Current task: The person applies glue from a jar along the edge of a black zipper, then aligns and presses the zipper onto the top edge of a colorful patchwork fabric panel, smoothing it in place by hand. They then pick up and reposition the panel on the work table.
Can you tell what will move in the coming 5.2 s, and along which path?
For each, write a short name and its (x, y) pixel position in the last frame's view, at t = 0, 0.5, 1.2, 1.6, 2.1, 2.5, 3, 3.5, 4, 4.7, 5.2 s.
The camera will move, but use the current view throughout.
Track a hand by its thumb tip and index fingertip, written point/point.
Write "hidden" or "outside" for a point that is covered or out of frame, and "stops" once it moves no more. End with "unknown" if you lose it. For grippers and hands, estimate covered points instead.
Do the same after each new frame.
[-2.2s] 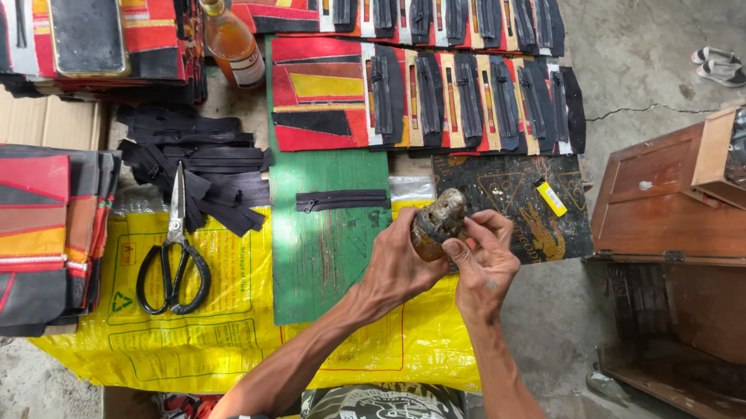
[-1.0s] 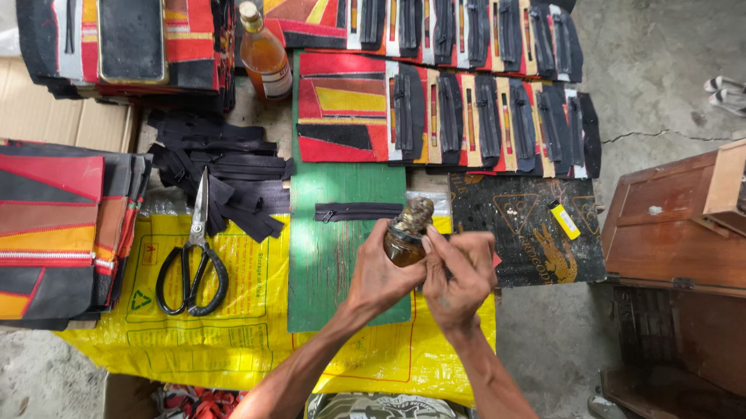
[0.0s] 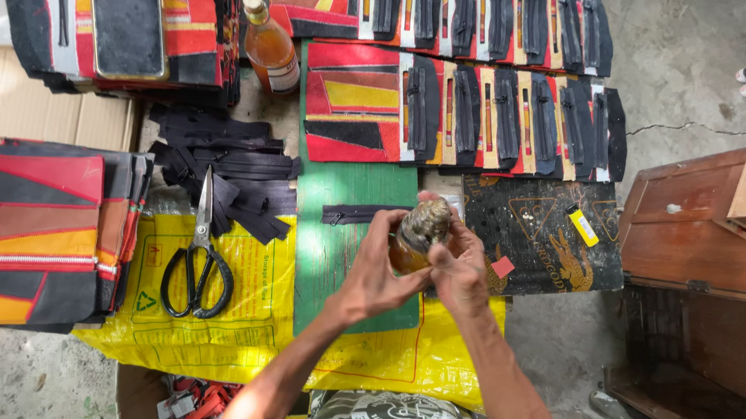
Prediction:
glue jar with crusted top: (418, 236) (404, 224) (421, 229) (425, 237) (423, 232) (434, 233) (432, 190) (509, 205) (514, 201) stops
black zipper: (364, 214) (364, 214) (364, 214) (364, 214) (364, 214) (364, 214) (364, 214) (364, 214) (369, 215) (235, 182) (235, 182)
left hand: (432, 274)/(408, 215) (428, 237)/(398, 204) (439, 249)/(417, 214) (436, 272)/(439, 255) (432, 266)/(443, 249) (448, 257)/(428, 221) (455, 217)/(441, 194) (521, 234)/(508, 181) (387, 217)/(391, 196) (211, 208)/(223, 184) (386, 149)/(363, 113)
right hand: (432, 253)/(422, 201) (419, 231)/(431, 211) (452, 223)/(449, 216) (443, 249)/(450, 226) (458, 246)/(448, 222) (432, 247)/(454, 224) (459, 263)/(462, 251) (512, 267)/(517, 265) (492, 255)/(487, 274) (448, 106)/(446, 79) (418, 90)/(411, 37)

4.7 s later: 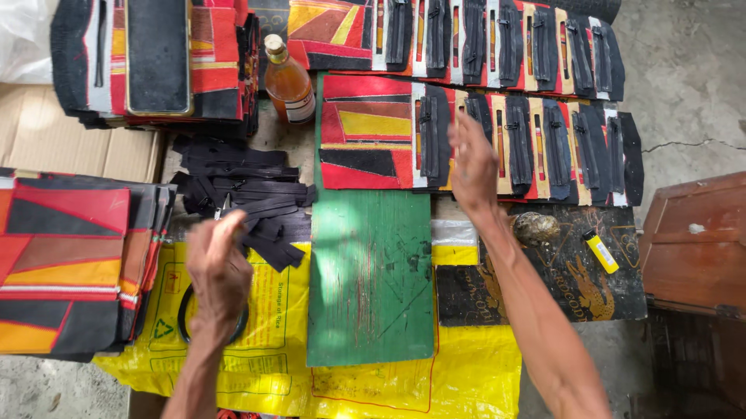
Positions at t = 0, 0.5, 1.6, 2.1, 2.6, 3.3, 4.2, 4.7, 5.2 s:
black zipper: (432, 137) (432, 137) (411, 196) (376, 215) (391, 241) (389, 243) (373, 242) stops
left hand: (228, 234)/(240, 211) (399, 175)/(376, 140) (405, 206)/(398, 198) (371, 226)/(365, 220) (386, 233)/(376, 225) (386, 239)/(375, 229) (342, 208)/(351, 180) (423, 187)/(430, 161) (421, 182)/(423, 168)
right hand: (460, 132)/(458, 106) (429, 116)/(423, 67) (428, 193)/(441, 160) (398, 214)/(407, 177) (409, 236)/(420, 203) (415, 237)/(420, 212) (421, 228)/(422, 213) (448, 225)/(450, 233) (452, 240)/(455, 241)

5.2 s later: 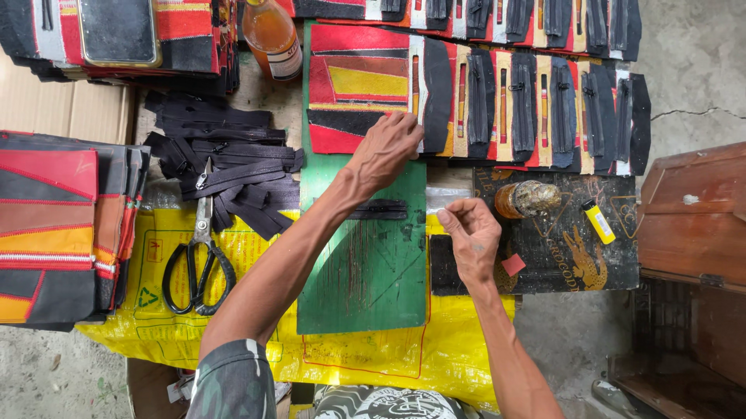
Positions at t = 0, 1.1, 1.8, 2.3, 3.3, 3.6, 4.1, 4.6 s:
red, yellow and black patchwork panel with white slot: (379, 90) (377, 87) (362, 196) (369, 301) (368, 259) (366, 251) stops
left hand: (417, 148)/(419, 133) (413, 114)/(416, 103) (269, 191)/(272, 179) (331, 273)/(331, 257) (331, 246)/(326, 232) (330, 237)/(324, 220) stops
right hand: (447, 209)/(450, 210) (457, 155)/(468, 139) (475, 207)/(442, 198) (416, 291)/(432, 247) (427, 225)/(434, 209) (421, 215)/(430, 199) stops

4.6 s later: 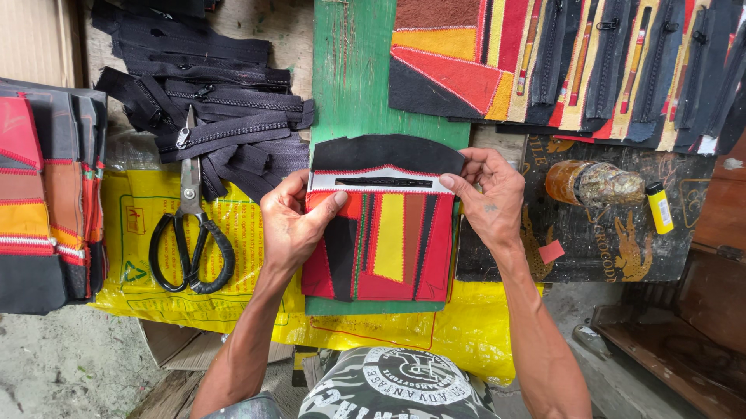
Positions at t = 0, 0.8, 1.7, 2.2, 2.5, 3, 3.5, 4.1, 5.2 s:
black zipper: (382, 182) (382, 182) (382, 182) (382, 182) (382, 182) (388, 185) (398, 188) (413, 184) (414, 185)
left hand: (341, 195)/(336, 175) (342, 193)/(334, 177) (342, 194)/(334, 178) (342, 195)/(335, 179) (313, 184)/(341, 182) (333, 190)/(346, 179) (354, 193)/(358, 182) (374, 192)/(382, 169) (388, 191)/(391, 161)
right hand: (443, 177)/(457, 156) (441, 171)/(454, 159) (429, 191)/(430, 180) (425, 191)/(427, 177) (430, 191)/(429, 178) (435, 194)/(433, 180) (427, 191)/(430, 176) stops

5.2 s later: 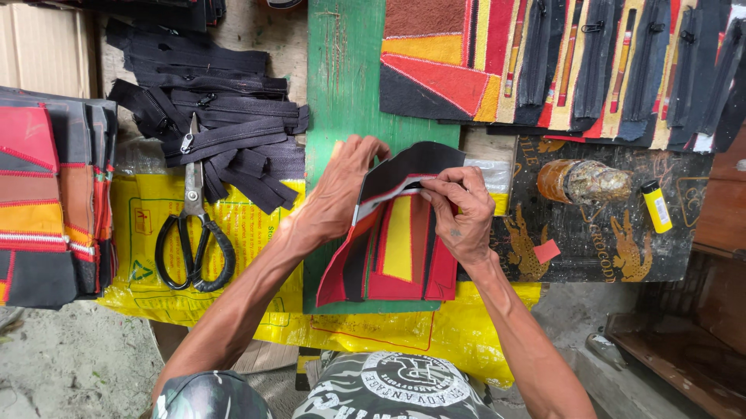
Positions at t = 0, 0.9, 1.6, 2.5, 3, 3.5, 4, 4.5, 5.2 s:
black zipper: (408, 186) (398, 195) (397, 194) (391, 190) (384, 186) (383, 186) (380, 184) (380, 184) (365, 180)
left hand: (386, 194)/(388, 165) (405, 193)/(395, 168) (402, 207)/(408, 167) (384, 187)/(373, 163) (336, 183)/(345, 167) (345, 188)/(350, 166) (327, 178)/(328, 168) (315, 184)/(323, 172) (318, 181)/(330, 140)

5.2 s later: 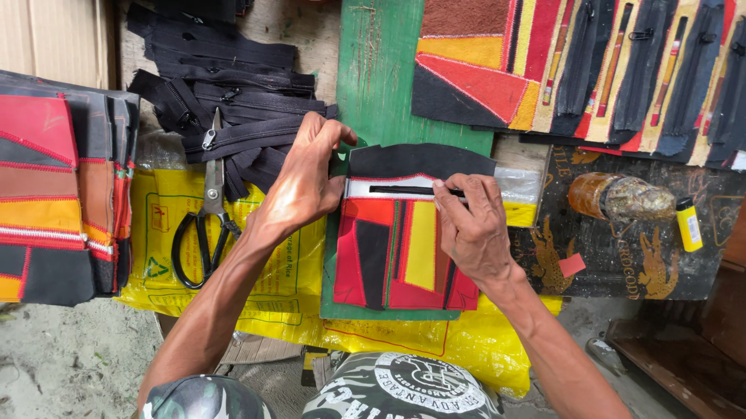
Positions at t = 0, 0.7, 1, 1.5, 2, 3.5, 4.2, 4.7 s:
left hand: (336, 180)/(351, 139) (339, 183)/(352, 134) (341, 184)/(353, 134) (340, 184)/(353, 131) (340, 182)/(354, 130) (342, 184)/(354, 130) (362, 196)/(370, 176) (372, 203)/(390, 181)
right hand: (441, 201)/(436, 183) (407, 201)/(405, 184) (408, 201)/(405, 184) (411, 200)/(402, 185) (402, 198)/(402, 184) (386, 197)/(378, 181) (388, 194)/(379, 180) (410, 194)/(402, 179)

